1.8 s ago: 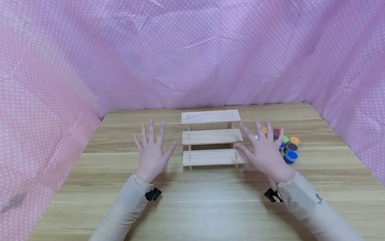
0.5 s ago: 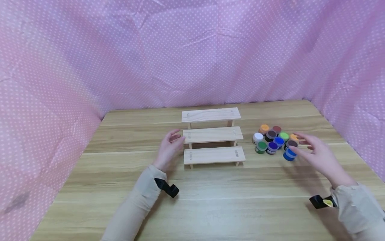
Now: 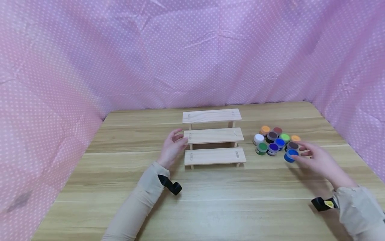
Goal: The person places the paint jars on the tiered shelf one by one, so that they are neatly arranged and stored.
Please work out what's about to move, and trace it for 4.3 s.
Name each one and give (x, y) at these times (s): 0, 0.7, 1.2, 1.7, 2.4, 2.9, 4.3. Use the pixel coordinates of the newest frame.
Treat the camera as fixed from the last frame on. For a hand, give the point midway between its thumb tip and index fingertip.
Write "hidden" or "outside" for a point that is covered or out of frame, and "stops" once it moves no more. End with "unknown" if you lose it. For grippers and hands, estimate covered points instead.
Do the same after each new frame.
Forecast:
blue paint jar: (291, 156) (292, 156) (292, 157) (292, 150) (272, 136) (241, 133) (195, 111)
right hand: (293, 149) (291, 156) (290, 156) (292, 150) (272, 135) (241, 131) (192, 109)

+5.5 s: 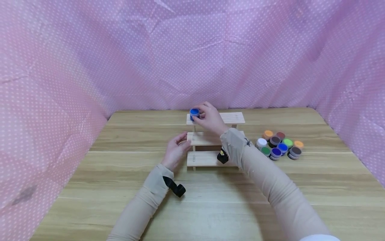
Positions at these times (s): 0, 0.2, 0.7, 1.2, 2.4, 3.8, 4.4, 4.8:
right hand: (191, 113) (192, 112) (202, 109) (216, 122) (267, 143) (294, 150) (294, 153) (293, 153)

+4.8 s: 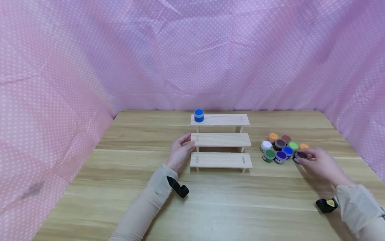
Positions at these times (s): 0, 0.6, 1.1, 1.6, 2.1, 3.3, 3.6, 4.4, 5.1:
dark brown paint jar: (300, 157) (304, 162) (306, 165) (306, 163) (306, 157) (269, 144) (253, 142) (225, 136) (220, 121)
right hand: (298, 157) (303, 163) (305, 166) (303, 163) (305, 157) (266, 143) (250, 142) (221, 136) (216, 120)

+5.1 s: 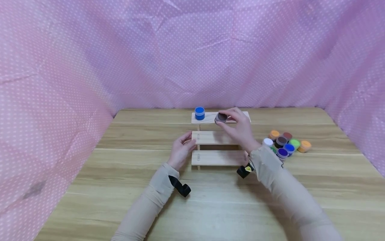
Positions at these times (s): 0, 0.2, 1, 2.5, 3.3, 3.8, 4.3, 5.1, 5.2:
dark brown paint jar: (221, 119) (219, 117) (214, 113) stops
right hand: (217, 118) (215, 115) (210, 111) (207, 110) (216, 113) (228, 128) (240, 141) (284, 144) (291, 143)

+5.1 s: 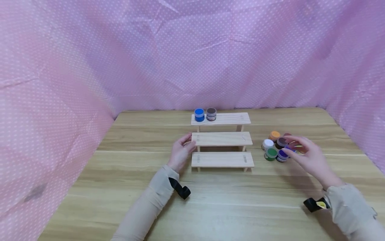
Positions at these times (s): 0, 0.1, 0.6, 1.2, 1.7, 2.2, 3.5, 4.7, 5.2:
orange paint jar: (305, 147) (305, 147) (305, 147) (305, 147) (305, 147) (305, 147) (307, 147) (295, 137) (272, 141)
right hand: (284, 144) (291, 143) (311, 144) (308, 144) (305, 146) (304, 146) (307, 145) (294, 134) (271, 139)

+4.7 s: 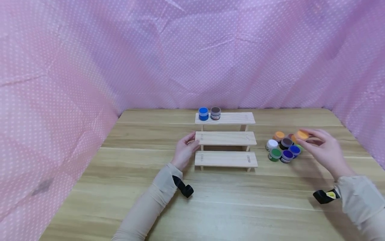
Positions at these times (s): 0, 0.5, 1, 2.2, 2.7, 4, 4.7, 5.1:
orange paint jar: (301, 137) (277, 140) (261, 140) (236, 124) (233, 117) (229, 114) stops
right hand: (300, 135) (275, 139) (260, 139) (233, 124) (229, 115) (226, 112) (226, 112) (233, 111)

